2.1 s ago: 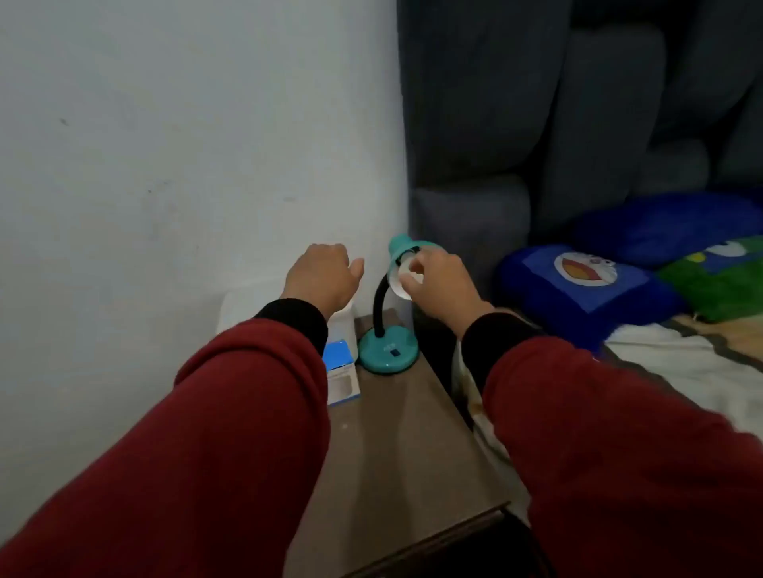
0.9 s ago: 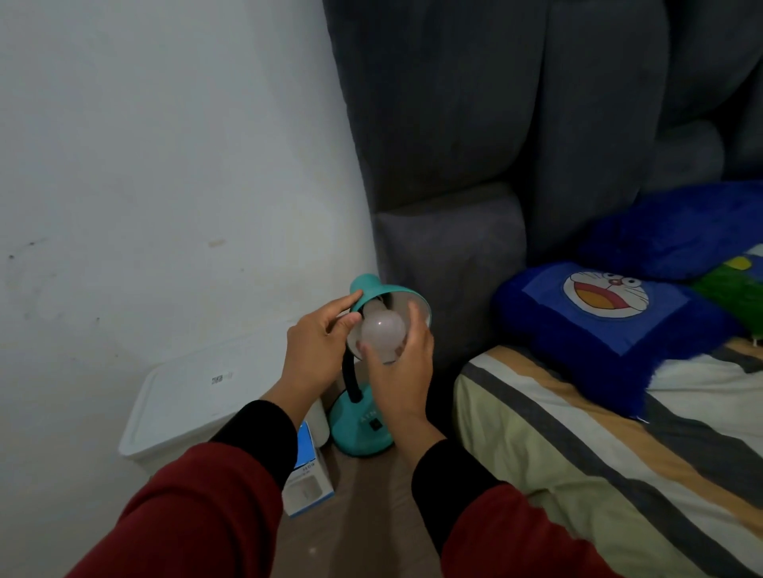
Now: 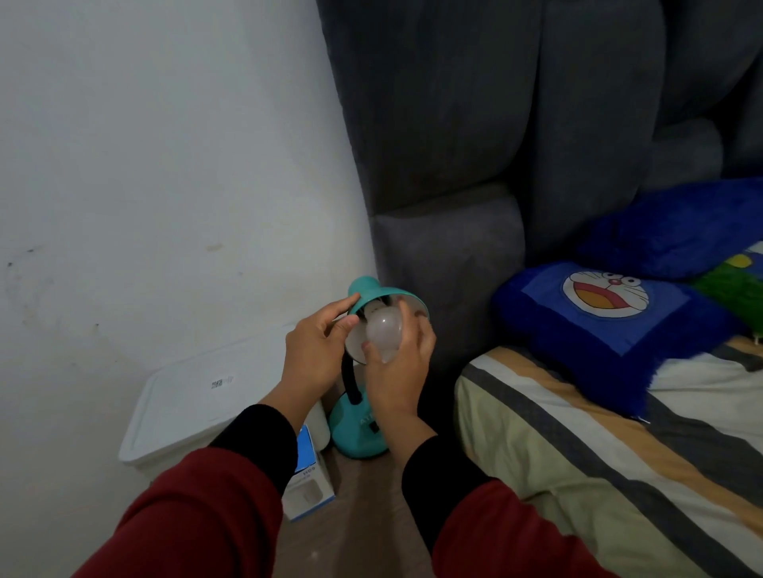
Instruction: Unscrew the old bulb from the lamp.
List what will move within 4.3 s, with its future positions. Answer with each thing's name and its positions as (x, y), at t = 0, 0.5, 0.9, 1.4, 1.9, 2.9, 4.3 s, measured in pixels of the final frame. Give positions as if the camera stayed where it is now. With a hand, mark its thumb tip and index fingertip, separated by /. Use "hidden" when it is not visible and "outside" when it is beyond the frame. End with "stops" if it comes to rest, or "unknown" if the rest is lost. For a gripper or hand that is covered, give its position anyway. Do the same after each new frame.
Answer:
white light bulb: (384, 327) (381, 329) (379, 329) (387, 324) (383, 327) (382, 330) (377, 375)
left hand: (353, 312)/(355, 289) (352, 309)/(355, 289) (351, 309)/(354, 288) (353, 310)/(356, 289) (352, 309)/(356, 288) (352, 310)/(356, 289) (318, 371)/(313, 354)
right hand: (362, 341)/(400, 300) (358, 335)/(402, 310) (362, 339)/(396, 307) (367, 338)/(405, 300) (366, 341)/(399, 303) (354, 333)/(380, 302) (364, 393)/(368, 339)

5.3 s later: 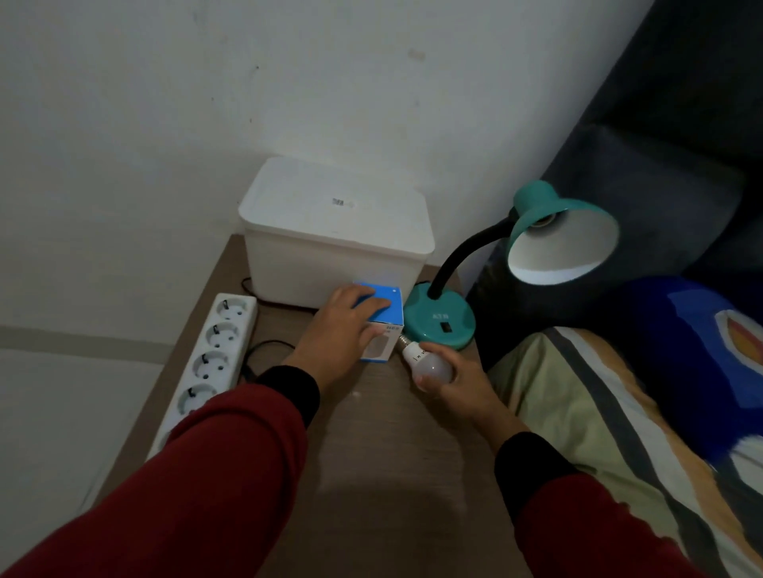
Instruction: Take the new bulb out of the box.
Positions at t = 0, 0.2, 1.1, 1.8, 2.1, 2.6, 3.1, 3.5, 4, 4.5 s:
white light bulb: hidden hidden hidden (376, 305) (376, 305) (375, 303) (406, 305) (453, 315) (456, 309) (463, 306)
left hand: (380, 326)/(382, 298) (380, 325)/(382, 298) (372, 316)/(356, 277) (383, 318)/(380, 232) (386, 326)/(374, 225) (384, 328)/(373, 227) (384, 325)/(374, 228) (378, 325)/(377, 238) (367, 303)/(376, 277) (380, 322)/(377, 295)
right hand: (414, 376)/(419, 342) (406, 372)/(416, 337) (389, 323)/(403, 291) (403, 294)/(420, 257) (373, 314)/(387, 288) (366, 318)/(385, 281) (393, 312)/(410, 256) (442, 301)/(447, 290) (452, 294)/(463, 283) (465, 286)/(466, 287)

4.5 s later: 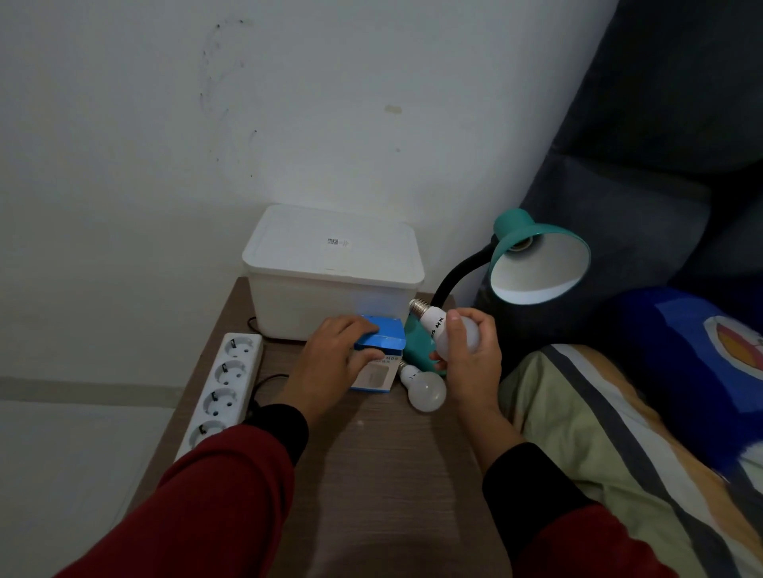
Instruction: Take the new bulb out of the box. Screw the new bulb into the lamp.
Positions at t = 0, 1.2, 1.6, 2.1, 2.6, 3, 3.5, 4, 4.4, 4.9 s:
white light bulb: (451, 329) (536, 322) (559, 291) (544, 268) (550, 263) stops
left hand: (376, 350)/(373, 325) (456, 243)/(458, 228) (547, 243)/(564, 214) (530, 233)/(552, 218) stops
right hand: (452, 310)/(454, 311) (508, 321)/(548, 293) (529, 285)/(573, 279) (516, 262)/(554, 247) (517, 267)/(568, 249) (525, 264)/(570, 254) (515, 260)/(569, 259) (522, 258)/(558, 258) (525, 253)/(546, 261) (522, 265)/(564, 255)

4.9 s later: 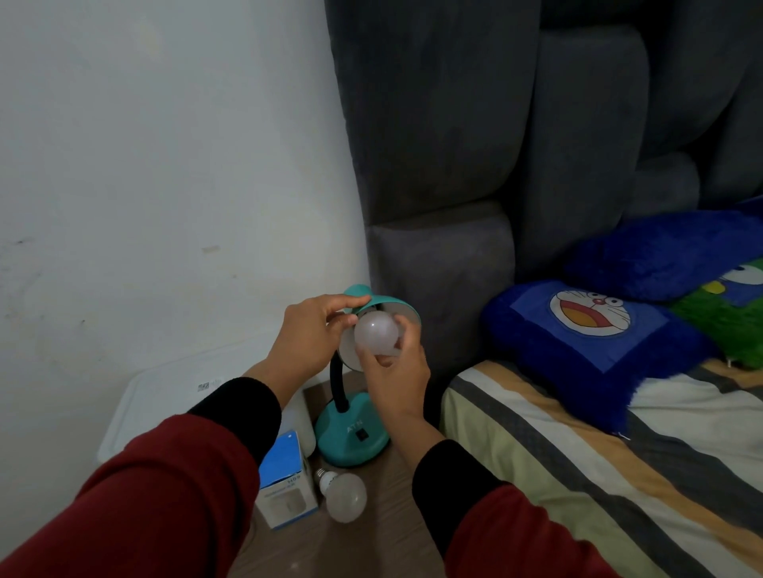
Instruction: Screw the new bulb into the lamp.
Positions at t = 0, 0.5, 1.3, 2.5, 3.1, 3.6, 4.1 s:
left hand: (354, 314)/(368, 293) (353, 316)/(367, 296) (354, 316)/(368, 295) (354, 313)/(368, 294) (353, 314)/(367, 290) (306, 368)/(290, 347) (118, 421)/(93, 412)
right hand: (360, 341)/(395, 313) (359, 329)/(399, 321) (355, 337)/(388, 328) (358, 332)/(394, 313) (360, 354)/(394, 331) (380, 388)/(401, 355) (293, 393)/(326, 362)

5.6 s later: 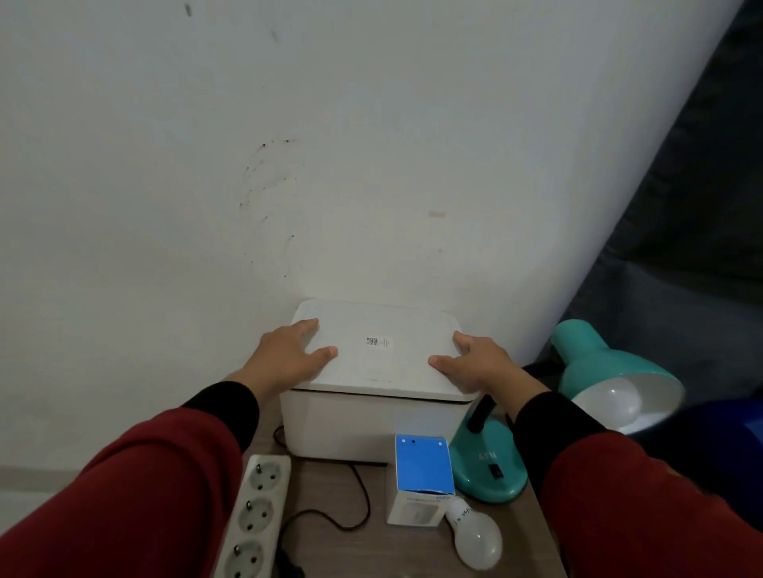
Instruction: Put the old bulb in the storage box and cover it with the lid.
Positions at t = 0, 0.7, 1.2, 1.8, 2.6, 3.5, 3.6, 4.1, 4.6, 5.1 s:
white light bulb: (475, 535) (475, 535) (475, 535) (475, 535) (474, 530) (488, 384) (471, 357) (401, 353) (393, 364) (400, 357)
white storage box lid: (378, 346) (403, 486) outside outside outside outside hidden hidden hidden hidden
left hand: (337, 345)/(317, 315) (342, 507)/(303, 434) outside outside (338, 496)/(302, 476) (340, 346)/(322, 329) (338, 331)/(321, 319) (332, 335)/(321, 323) (336, 344)/(326, 336) (331, 327)/(321, 317)
right hand: (429, 354)/(457, 329) (484, 517)/(518, 449) outside outside (450, 546)/(487, 486) (466, 391)/(482, 358) (450, 364)/(464, 336) (387, 360)/(395, 338) (388, 371)/(403, 340) (434, 367)/(454, 346)

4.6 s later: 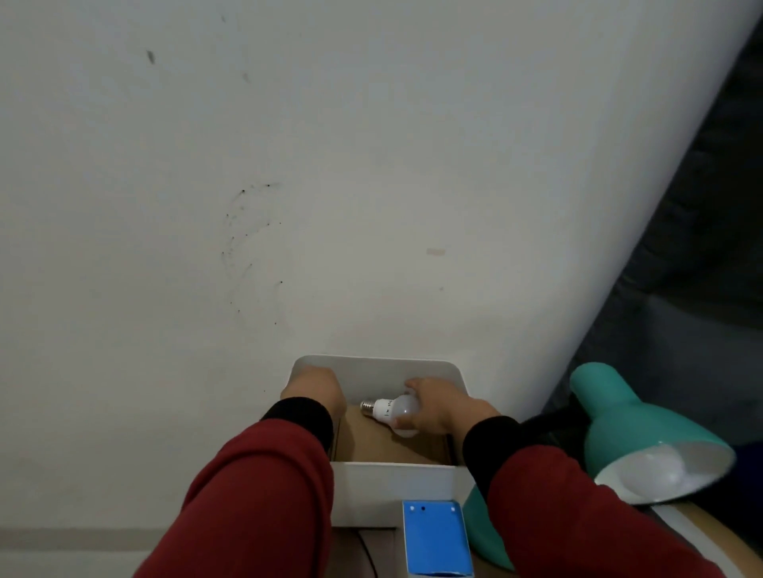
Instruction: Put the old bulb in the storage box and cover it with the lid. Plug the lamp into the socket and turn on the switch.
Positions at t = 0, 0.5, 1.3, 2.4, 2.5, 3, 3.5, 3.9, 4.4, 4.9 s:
white storage box lid: hidden hidden outside (398, 517) (397, 466) (380, 407) stops
left hand: (334, 395)/(323, 383) (323, 392)/(313, 377) outside outside/(286, 491) (346, 535)/(294, 443) (346, 434)/(305, 391) (337, 426)/(302, 392) (318, 433)/(289, 426) (214, 491)/(196, 480) outside
right hand: (392, 423)/(407, 383) (442, 433)/(463, 402) outside outside/(504, 497) (450, 519)/(494, 452) (423, 429)/(455, 401) (420, 428)/(447, 394) (436, 432)/(450, 422) (401, 508)/(419, 482) outside

